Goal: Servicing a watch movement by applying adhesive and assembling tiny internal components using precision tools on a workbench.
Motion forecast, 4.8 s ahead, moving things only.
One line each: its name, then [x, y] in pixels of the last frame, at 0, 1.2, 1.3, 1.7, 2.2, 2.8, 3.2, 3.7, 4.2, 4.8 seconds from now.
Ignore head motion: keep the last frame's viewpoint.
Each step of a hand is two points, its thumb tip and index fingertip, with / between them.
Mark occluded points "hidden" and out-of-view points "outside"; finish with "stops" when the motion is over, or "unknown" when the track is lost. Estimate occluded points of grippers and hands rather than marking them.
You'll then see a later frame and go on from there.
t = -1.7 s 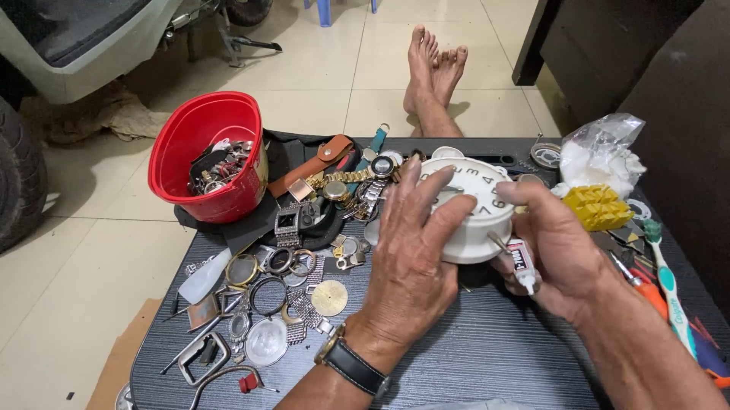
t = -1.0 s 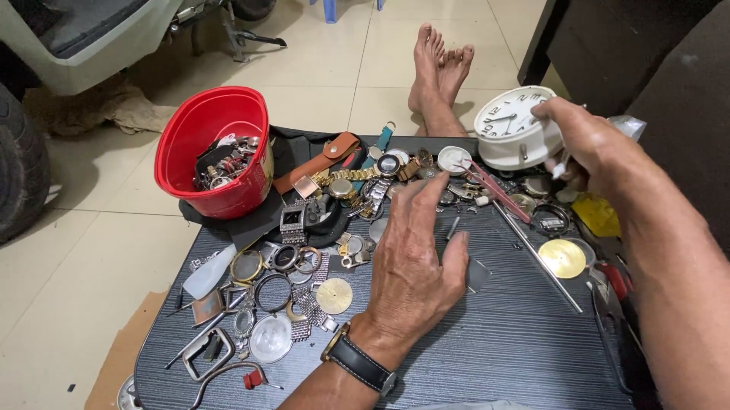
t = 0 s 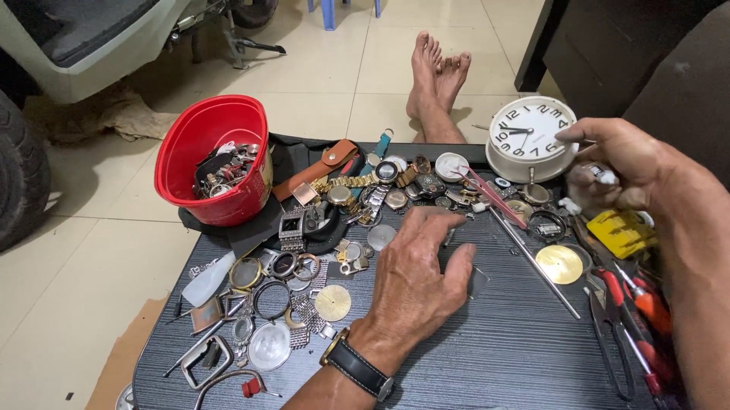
white alarm clock: [532, 138] [526, 150] [523, 151] [512, 151] stops
small white glue tube: [605, 177] [585, 179] [585, 180] [580, 186] [581, 188] [587, 180] [568, 175] [551, 227] hidden hidden
right hand: [568, 131]/[560, 168] [564, 137]/[559, 164] [561, 139]/[554, 164] [547, 138]/[548, 168] [538, 145]/[553, 173] [559, 131]/[571, 162] [558, 143]/[561, 152] [534, 190]/[537, 181] [512, 202]/[493, 190] [503, 203]/[506, 200]

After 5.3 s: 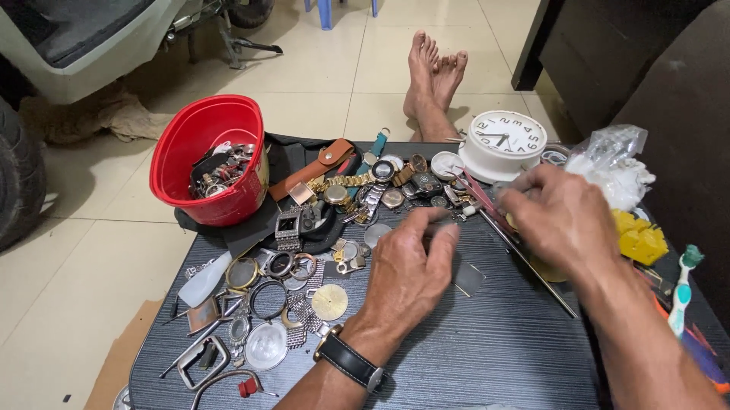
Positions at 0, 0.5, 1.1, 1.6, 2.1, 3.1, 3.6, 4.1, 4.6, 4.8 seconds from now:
small watch movement with white dial: hidden hidden hidden [424, 220] [425, 216] [436, 225] stops
left hand: [451, 231]/[448, 216] [451, 236]/[455, 237] [431, 228]/[432, 216] [425, 231]/[427, 208] [424, 228]/[422, 204] [420, 220]/[434, 214] [425, 233]/[435, 207] [424, 232]/[438, 212] stops
right hand: [507, 200]/[516, 206] [451, 249]/[458, 247] [508, 243]/[508, 237] [442, 257]/[447, 223] [458, 240]/[470, 249] [444, 244]/[443, 236] [451, 245]/[449, 241] stops

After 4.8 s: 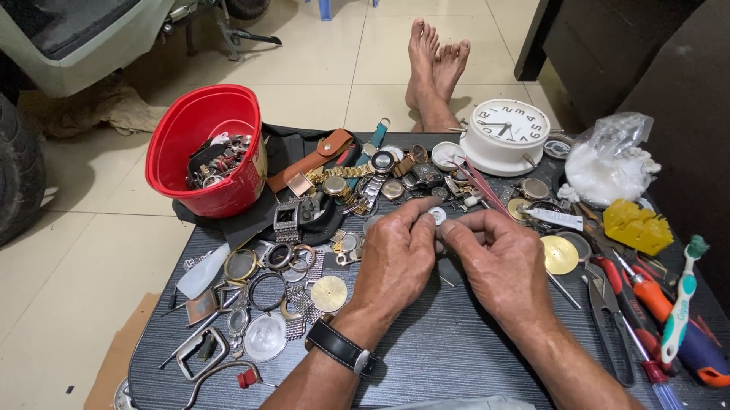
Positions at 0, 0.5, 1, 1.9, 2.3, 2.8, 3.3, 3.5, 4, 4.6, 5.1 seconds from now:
left hand: [420, 218]/[438, 201] [421, 218]/[438, 203] [417, 214]/[436, 200] [429, 225]/[438, 201] [430, 224]/[438, 203] [428, 221]/[437, 201] [423, 222]/[436, 201] [422, 222]/[437, 193] [429, 225]/[439, 197] [430, 226]/[439, 203] [436, 231]/[446, 210]

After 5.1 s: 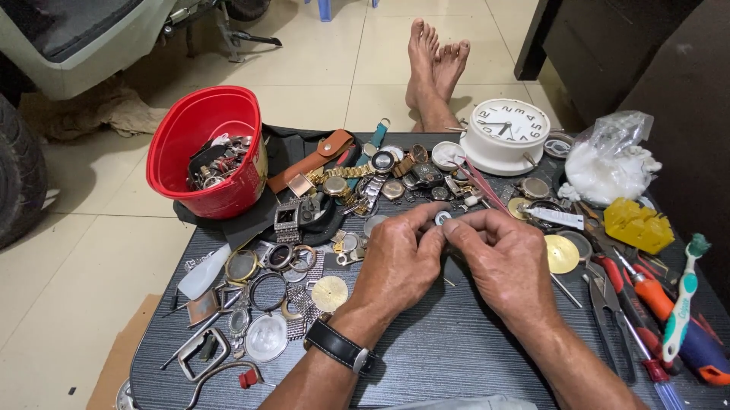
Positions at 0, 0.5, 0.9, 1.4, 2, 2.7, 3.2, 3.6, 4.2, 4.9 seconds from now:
left hand: [435, 231]/[445, 210] [430, 225]/[435, 202] [429, 225]/[434, 203] [421, 221]/[438, 197] [425, 222]/[439, 197] [439, 224]/[440, 199] stops
right hand: [447, 230]/[445, 230] [452, 228]/[451, 228] [452, 233]/[451, 233] [449, 230]/[450, 230] [454, 230]/[453, 229] [466, 227]/[465, 207] [471, 214]/[464, 213] [465, 212]/[461, 216] [467, 211]/[467, 211] [468, 212]/[466, 212]

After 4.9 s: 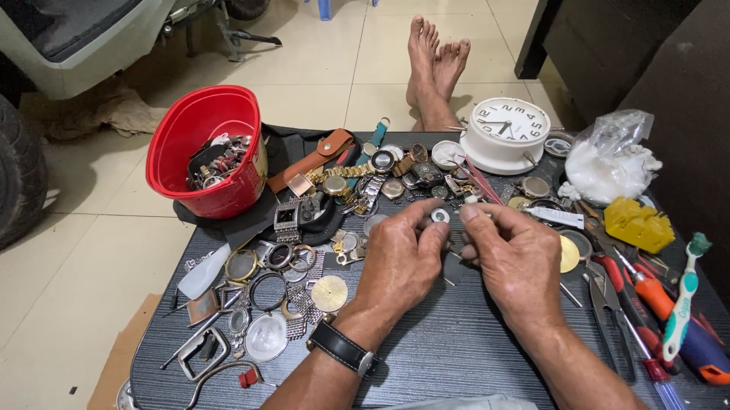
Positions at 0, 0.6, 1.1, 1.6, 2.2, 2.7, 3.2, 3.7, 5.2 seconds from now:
red tweezers: [484, 186] [484, 186] [484, 186] [484, 186] [484, 186] [484, 186] [484, 186] [484, 186] [479, 209]
right hand: [468, 212]/[466, 212] [466, 213]/[465, 216] [463, 211]/[460, 214] [460, 215]/[458, 218] [457, 218]/[455, 222] [456, 221]/[454, 223] [457, 221]/[455, 223] [528, 200]/[519, 188] [459, 247]/[464, 234]

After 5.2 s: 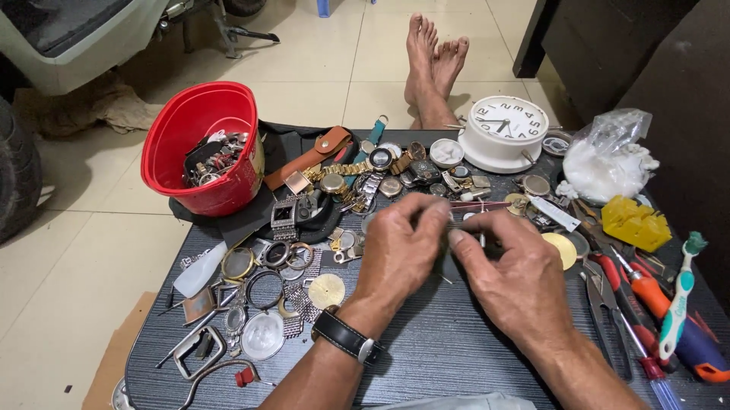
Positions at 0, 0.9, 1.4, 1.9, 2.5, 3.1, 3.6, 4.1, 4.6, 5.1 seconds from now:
round metal wristwatch case with band: [536, 184] [531, 192] [547, 161] [448, 239] [535, 214] [460, 247] [420, 220] [415, 216] [408, 235] [409, 237]
clear round watch crystal: [450, 264] [450, 264] [450, 264] [461, 259] [474, 252] hidden hidden hidden hidden hidden
left hand: [443, 212]/[447, 208] [435, 212]/[438, 197] [432, 212]/[434, 196] [392, 222]/[399, 205] [466, 256]/[465, 260] [453, 228]/[449, 226] [453, 229]/[426, 205] [420, 224]/[418, 218] [418, 231]/[419, 234] [417, 235]/[421, 235]
right hand: [458, 244]/[463, 231] [519, 197]/[539, 171] [527, 162]/[544, 133] [447, 253]/[439, 224] [548, 200]/[540, 169] [456, 228]/[462, 194] [460, 235]/[459, 217] [477, 232]/[474, 217] [470, 226]/[470, 213] [448, 184]/[449, 178]

